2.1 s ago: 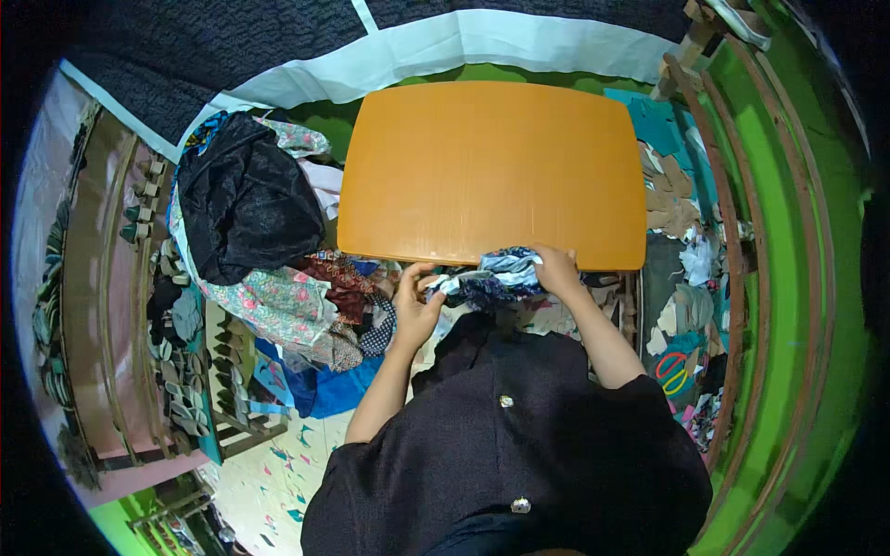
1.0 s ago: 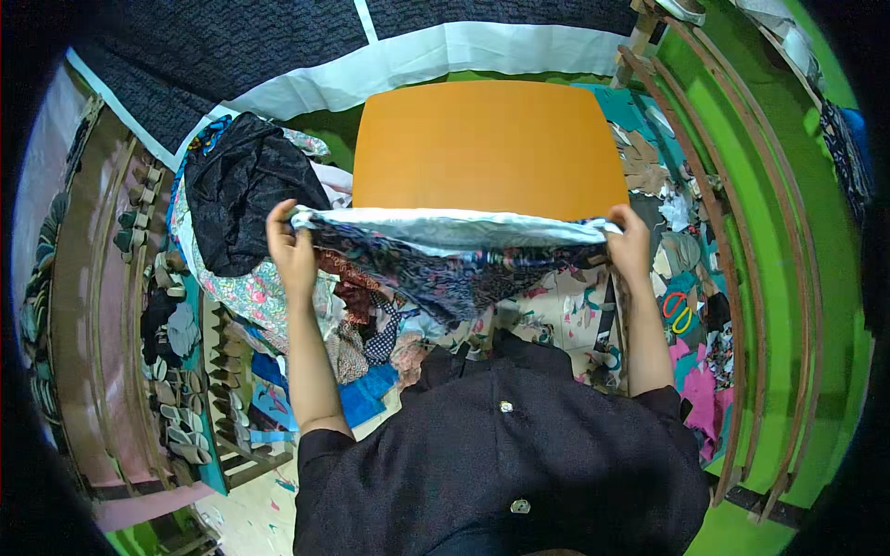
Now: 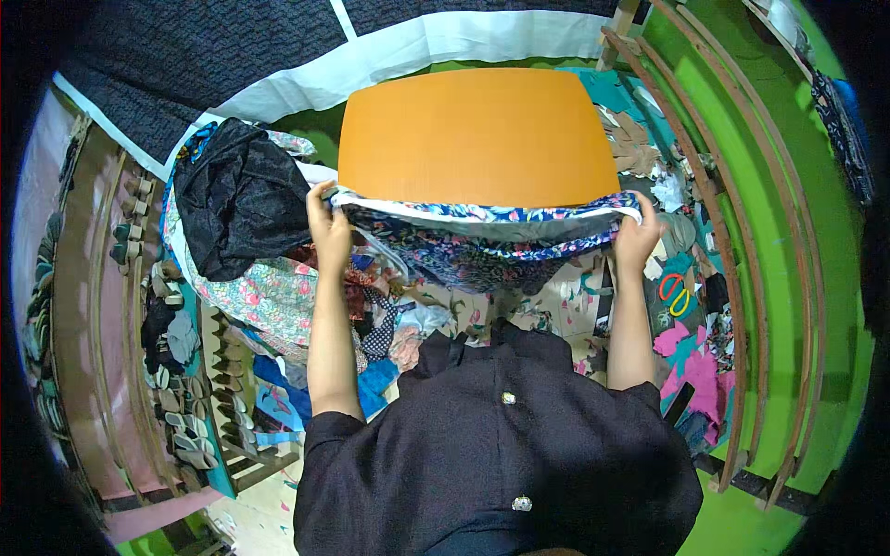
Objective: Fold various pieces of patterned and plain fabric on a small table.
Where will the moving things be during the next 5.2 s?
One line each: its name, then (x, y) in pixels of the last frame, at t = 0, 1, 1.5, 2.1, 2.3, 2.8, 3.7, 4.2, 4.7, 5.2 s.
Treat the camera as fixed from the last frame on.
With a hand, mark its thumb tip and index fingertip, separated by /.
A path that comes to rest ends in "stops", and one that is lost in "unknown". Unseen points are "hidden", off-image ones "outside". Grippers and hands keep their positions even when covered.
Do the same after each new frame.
blue floral fabric: (476, 246) (477, 234) (483, 243) (463, 236) (453, 229) (462, 136) (476, 140) (473, 152) (467, 139) (468, 139)
left hand: (338, 211)/(328, 184) (322, 196)/(306, 171) (308, 216)/(291, 196) (297, 215)/(280, 199) (289, 189)/(269, 174) (295, 85)/(276, 75) (358, 100)/(349, 89) (425, 125)/(424, 116) (410, 103)/(408, 104) (383, 122)/(374, 126)
right hand: (629, 218)/(628, 197) (645, 217)/(656, 211) (661, 223)/(677, 206) (668, 197)/(676, 178) (676, 182)/(680, 163) (665, 91)/(674, 76) (552, 86)/(569, 74) (536, 105)/(530, 96) (513, 93)/(512, 79) (541, 94)/(544, 92)

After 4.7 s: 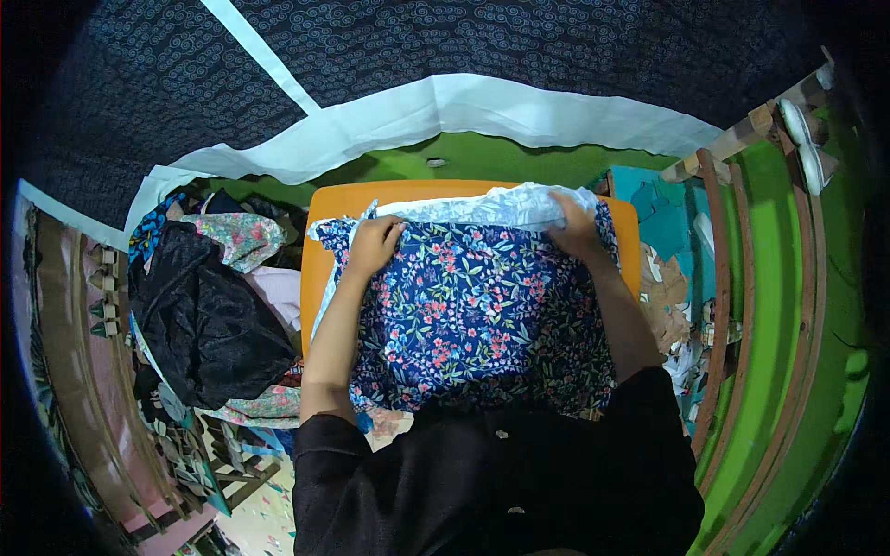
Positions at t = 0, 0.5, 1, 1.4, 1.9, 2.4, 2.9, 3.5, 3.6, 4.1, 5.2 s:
blue floral fabric: (476, 303) (476, 301) (473, 294) (461, 298) (461, 306) (459, 311) (459, 311) (460, 313) (460, 310) (463, 308) (470, 306)
left hand: (404, 228)/(401, 224) (366, 254)/(353, 250) (351, 208)/(337, 201) (347, 219)/(325, 195) (363, 384)/(350, 384) (342, 384)/(342, 386) (363, 375)/(352, 372) (340, 362)/(333, 360) (334, 360)/(330, 359) (318, 346)/(313, 350) (342, 293)/(317, 277)
right hand: (554, 223)/(558, 196) (590, 224)/(595, 218) (593, 194)/(601, 188) (574, 193)/(597, 171) (558, 331)/(571, 309) (547, 338)/(563, 316) (549, 332)/(564, 310) (586, 338)/(616, 329) (596, 347)/(622, 342) (593, 362)/(610, 352) (591, 312)/(618, 294)

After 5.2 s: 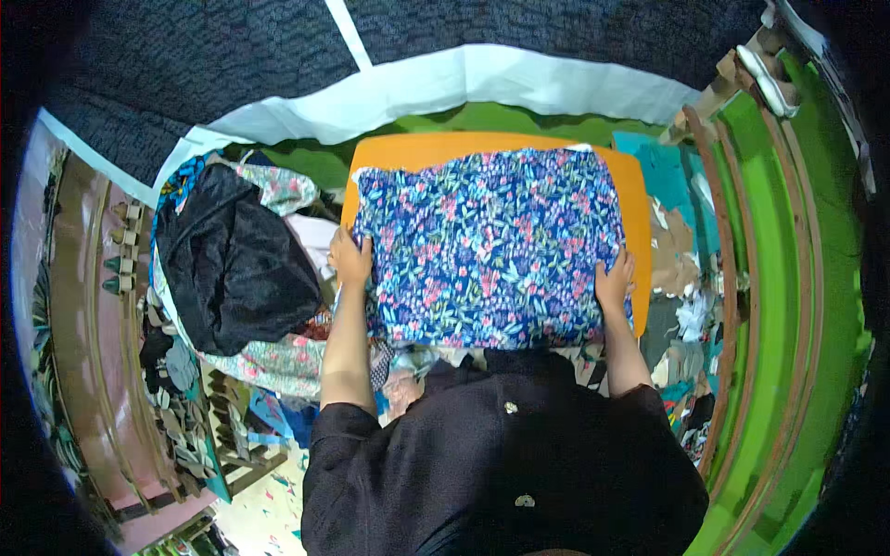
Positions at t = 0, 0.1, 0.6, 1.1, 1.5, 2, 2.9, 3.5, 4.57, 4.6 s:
blue floral fabric: (489, 250) (490, 247) (488, 244) (485, 256) (492, 259) (483, 298) (467, 364) (477, 249) (465, 243) (467, 245)
left hand: (370, 238)/(348, 223) (375, 217)/(363, 194) (382, 208)/(387, 186) (362, 198)/(364, 183) (379, 194)/(376, 180) (382, 235)/(386, 214) (342, 237)/(362, 233) (331, 83)/(347, 66) (367, 277)/(365, 276) (355, 278)/(358, 279)
right hand: (601, 264)/(626, 248) (602, 245)/(618, 225) (575, 195)/(577, 149) (574, 190)/(576, 177) (578, 183)/(578, 168) (591, 215)/(593, 198) (592, 296)/(599, 275) (625, 141)/(625, 111) (539, 288)/(558, 281) (539, 284)/(553, 280)

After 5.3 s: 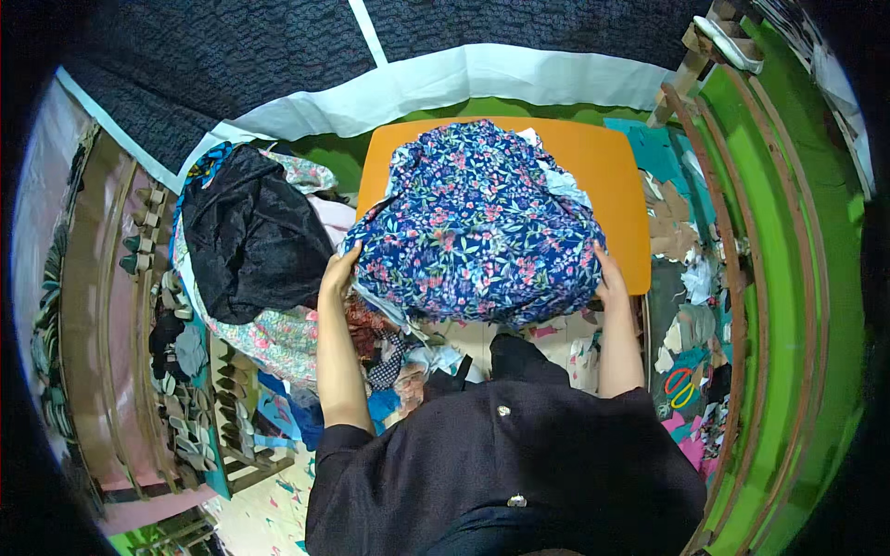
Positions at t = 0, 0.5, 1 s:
blue floral fabric: (476, 229) (474, 256) (474, 273)
left hand: (362, 243)/(369, 247) (313, 234)/(327, 238) (269, 171)/(285, 169)
right hand: (587, 251)/(580, 247) (613, 272)/(609, 263) (696, 202)/(690, 192)

